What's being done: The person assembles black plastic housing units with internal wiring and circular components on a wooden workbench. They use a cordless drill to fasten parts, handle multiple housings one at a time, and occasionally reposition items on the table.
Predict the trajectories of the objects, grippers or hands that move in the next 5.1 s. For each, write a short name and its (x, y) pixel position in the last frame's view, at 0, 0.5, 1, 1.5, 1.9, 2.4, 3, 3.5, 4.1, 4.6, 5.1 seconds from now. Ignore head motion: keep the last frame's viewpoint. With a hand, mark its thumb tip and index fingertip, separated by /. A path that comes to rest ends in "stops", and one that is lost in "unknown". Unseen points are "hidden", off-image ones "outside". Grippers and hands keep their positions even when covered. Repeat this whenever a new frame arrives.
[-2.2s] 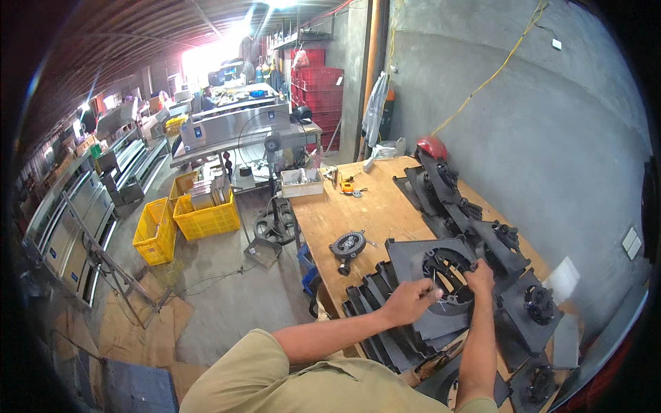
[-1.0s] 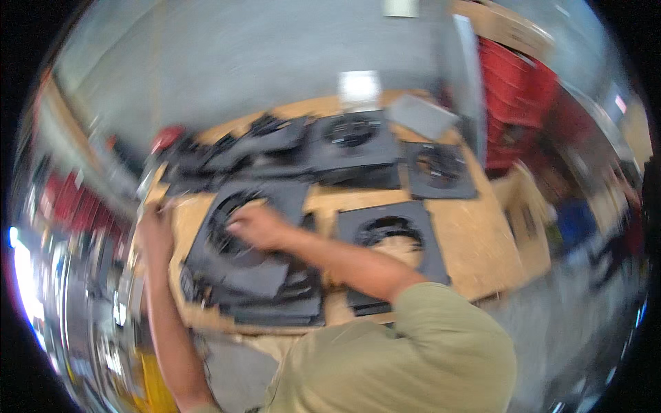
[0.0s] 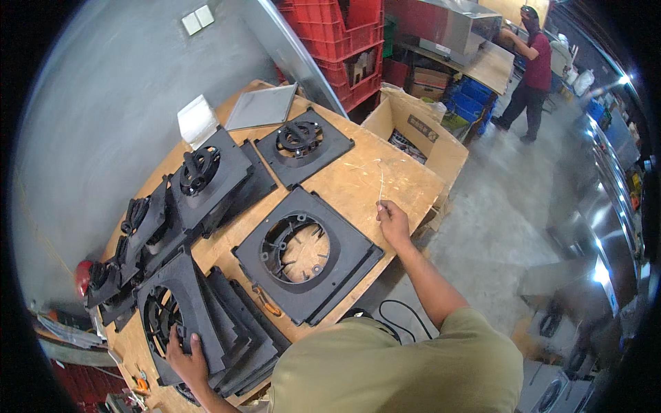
black square housing: (176, 318) (174, 321) (180, 321) (171, 309) (304, 234) (312, 240) (298, 248) (298, 244) hidden hidden hidden
black square housing: hidden hidden hidden (178, 328) (178, 328) (178, 328) (186, 322) (192, 314) (302, 238) (297, 234) (297, 234)
black square housing: hidden hidden hidden hidden hidden hidden hidden hidden (198, 333) (204, 325) (198, 313)
left hand: (194, 336)/(173, 326) (200, 335)/(180, 328) (155, 335)/(146, 340) (144, 345)/(135, 347) (269, 309)/(255, 290) (299, 292)/(278, 286) (177, 344)/(160, 344) (171, 341)/(158, 339) (288, 283)/(273, 273) (183, 347)/(172, 353) (183, 352)/(178, 353)
right hand: (377, 208)/(377, 205) (328, 192)/(330, 178) (223, 274)/(225, 266) (202, 260)/(200, 241) (325, 177)/(323, 158) (326, 196)/(327, 180) (262, 251)/(257, 239) (222, 285)/(224, 267) (341, 200)/(342, 183) (251, 261)/(248, 249) (228, 283)/(227, 272)

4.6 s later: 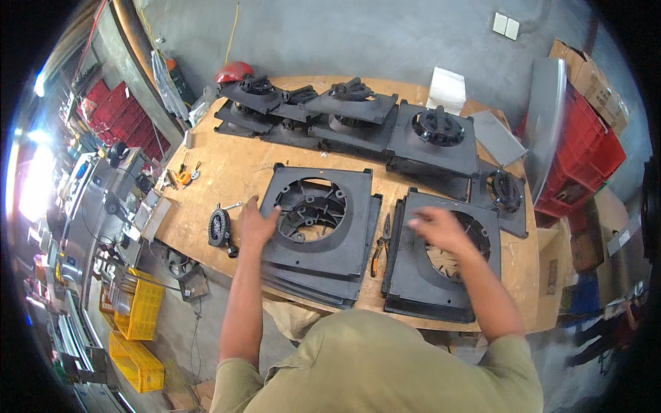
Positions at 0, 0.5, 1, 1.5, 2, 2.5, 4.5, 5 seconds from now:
black square housing: (315, 215) (334, 206) (459, 246) (463, 241) (462, 238) (462, 238) hidden hidden
black square housing: hidden hidden (317, 235) (317, 235) (318, 235) (320, 233) (463, 237) (463, 237)
black square housing: hidden hidden hidden hidden hidden hidden (315, 243) (438, 211)
left hand: (280, 207)/(262, 199) (283, 212)/(274, 207) (428, 254)/(425, 245) (345, 234)/(332, 214) (288, 226)/(267, 218) (277, 228)/(257, 219) (273, 241)/(265, 236) (358, 268)/(357, 229)
right hand: (416, 227)/(419, 217) (396, 222)/(397, 214) (508, 256)/(513, 256) (493, 231)/(497, 221) (349, 283)/(362, 240) (345, 265)/(369, 248) (352, 265)/(369, 262) (499, 264)/(519, 228)

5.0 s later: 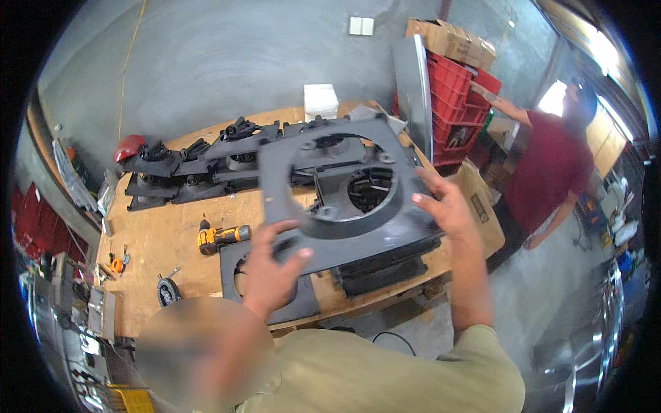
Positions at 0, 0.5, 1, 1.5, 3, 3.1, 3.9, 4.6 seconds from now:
black square housing: (344, 186) (384, 190) stops
black square housing: (266, 281) (266, 281) (266, 281) (268, 277) (274, 284) (275, 284) (170, 274) (131, 266)
round black burner: (168, 292) (168, 292) (169, 296) (167, 297) (143, 296) (144, 295) (137, 290) (137, 290)
left hand: (304, 254)/(289, 227) (374, 253)/(354, 218) (189, 302)/(170, 298) (181, 311)/(173, 303) (147, 282)/(138, 274) (146, 283)/(138, 275) (154, 293)/(144, 257) (103, 248)/(103, 255)
right hand: (412, 201)/(415, 171) (445, 198)/(448, 178) (346, 313)/(318, 278) (251, 299)/(257, 282) (255, 303)/(269, 298) (257, 303)/(270, 300) (174, 268)/(187, 283) (171, 268)/(172, 274)

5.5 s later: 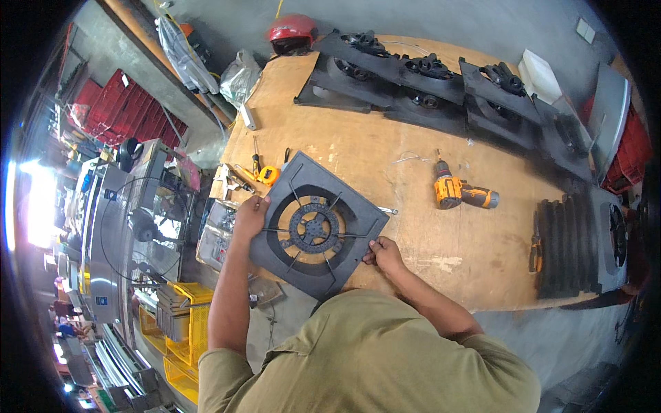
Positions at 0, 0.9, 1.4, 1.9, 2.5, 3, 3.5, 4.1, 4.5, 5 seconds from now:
black square housing: (316, 226) (306, 229) (293, 228) (314, 218) (309, 219) (251, 219) stops
left hand: (268, 197)/(263, 205) (280, 255)/(287, 243) (273, 251)/(279, 240) (311, 246)/(311, 239) (307, 253)/(305, 245) (230, 263)/(225, 255) (238, 248)/(239, 250) (247, 245)/(248, 243) (241, 244)/(242, 243) (231, 247)/(231, 247)
right hand: (370, 240)/(368, 247) (373, 238)/(373, 245) (363, 213)/(362, 221) (386, 192)/(383, 197) (388, 204)/(389, 207) (290, 194)/(291, 188) (237, 239)/(239, 233) (243, 250)/(248, 245) (245, 253)/(249, 252) (254, 256)/(255, 253)

